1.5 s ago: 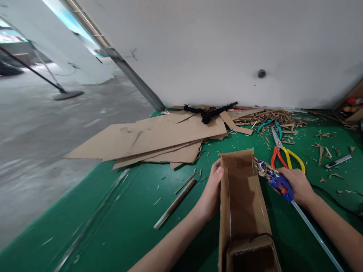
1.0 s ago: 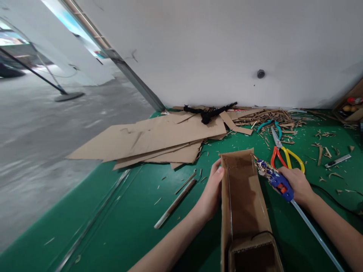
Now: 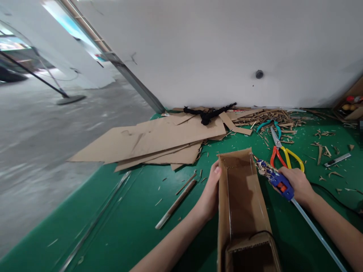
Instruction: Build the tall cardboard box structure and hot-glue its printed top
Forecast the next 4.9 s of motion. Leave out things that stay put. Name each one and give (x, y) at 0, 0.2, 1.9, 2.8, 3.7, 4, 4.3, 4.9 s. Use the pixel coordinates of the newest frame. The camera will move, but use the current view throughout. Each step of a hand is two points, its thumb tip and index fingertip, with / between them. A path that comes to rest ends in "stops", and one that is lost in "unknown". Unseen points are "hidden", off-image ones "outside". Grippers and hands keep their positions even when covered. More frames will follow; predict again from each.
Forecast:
tall cardboard box structure: (246, 215) (248, 216) (246, 139) (244, 144) stops
blue hot glue gun: (280, 183) (279, 182) (297, 209) (287, 202) (287, 202) (287, 201) (288, 198) (286, 202)
left hand: (226, 165)/(228, 163) (226, 166)/(229, 161) (245, 173)/(218, 155) (243, 171)/(245, 161) (242, 172)/(238, 164) (243, 172)/(236, 164) (243, 172)/(234, 163) (243, 173)/(234, 162)
right hand: (276, 181)/(276, 180) (276, 181)/(277, 181) (282, 205)/(279, 193) (279, 199)/(276, 192) (278, 197)/(276, 194) (278, 198)/(277, 195) (277, 198)/(278, 194) (277, 199)/(277, 197)

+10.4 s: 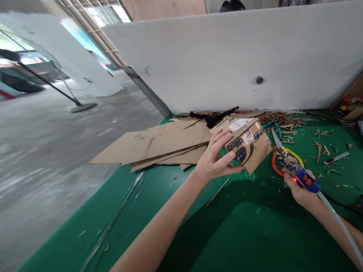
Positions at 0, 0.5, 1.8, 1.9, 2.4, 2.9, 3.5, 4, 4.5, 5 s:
tall cardboard box structure: (244, 142) (245, 143) (245, 143) (244, 142) (243, 142) (236, 133) (222, 131) (239, 152) (243, 155) (243, 157)
blue hot glue gun: (298, 172) (298, 173) (298, 173) (297, 173) (295, 174) (297, 180) (292, 166) (297, 172) (293, 174) (290, 176)
left hand: (244, 167)/(234, 157) (245, 168)/(236, 158) (244, 168)/(237, 159) (244, 168)/(235, 157) (244, 167)/(232, 155) (239, 166)/(199, 137) (187, 119)/(171, 107) (214, 127)/(200, 118) (200, 124)/(204, 122) (198, 126)/(197, 132)
right hand: (282, 173)/(285, 179) (282, 173)/(285, 180) (280, 175)/(285, 180) (281, 174)/(285, 180) (280, 176)/(283, 178) (280, 177)/(283, 176) (274, 168)/(275, 165) (271, 174)/(272, 165) (279, 170)/(281, 165) (279, 171)/(279, 170)

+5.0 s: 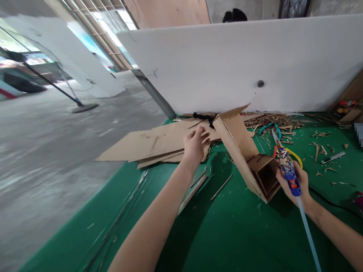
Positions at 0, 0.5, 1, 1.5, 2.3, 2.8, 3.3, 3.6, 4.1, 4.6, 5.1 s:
tall cardboard box structure: (245, 153) (246, 154) (247, 154) (249, 150) (254, 146) (239, 140) (225, 122) (231, 128) stops
blue hot glue gun: (288, 171) (287, 170) (289, 170) (285, 175) (286, 133) (295, 144) (279, 161) stops
left hand: (204, 125)/(202, 131) (218, 149)/(214, 150) (235, 136)/(210, 105) (241, 145)/(217, 110) (246, 147)/(210, 106) (227, 133)/(189, 105) (229, 136)/(180, 94) (235, 142)/(191, 96) (237, 143)/(195, 95) (238, 143)/(197, 95) (236, 142)/(199, 93)
right hand: (279, 166)/(278, 166) (285, 163)/(281, 167) (277, 170)/(279, 166) (283, 171)/(280, 165) (275, 134)/(275, 133) (273, 142)/(276, 142) (270, 167)/(273, 166) (270, 166)/(275, 172) stops

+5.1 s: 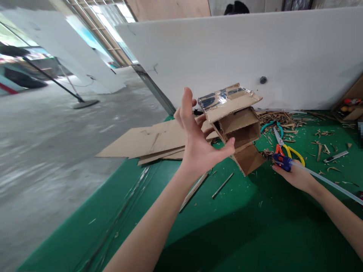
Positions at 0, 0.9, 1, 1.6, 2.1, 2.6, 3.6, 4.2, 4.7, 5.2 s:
left hand: (238, 139)/(200, 86) (243, 142)/(202, 85) (241, 142)/(202, 86) (238, 142)/(196, 90) (239, 143)/(199, 90) (245, 151)/(206, 91) (243, 148)/(201, 91) (243, 149)/(205, 93) (244, 150)/(206, 94) (245, 155)/(201, 95)

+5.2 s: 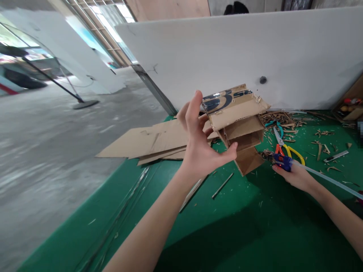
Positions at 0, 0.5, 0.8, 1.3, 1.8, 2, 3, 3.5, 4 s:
tall cardboard box structure: (238, 127) (238, 127) (239, 127) (240, 128) (241, 127) (244, 129) stops
blue hot glue gun: (280, 161) (280, 161) (279, 161) (279, 160) (277, 167) (273, 167) (269, 165) stops
left hand: (245, 155)/(202, 95) (245, 155)/(203, 95) (246, 155)/(205, 96) (245, 152)/(205, 97) (246, 163)/(204, 101) (249, 162)/(207, 104) (249, 157)/(210, 101) (250, 157)/(211, 101) (251, 163)/(212, 102)
right hand: (272, 166)/(279, 173) (272, 167)/(279, 174) (272, 166)/(279, 174) (271, 166)/(279, 173) (268, 174)/(272, 175) (265, 174)/(272, 179) stops

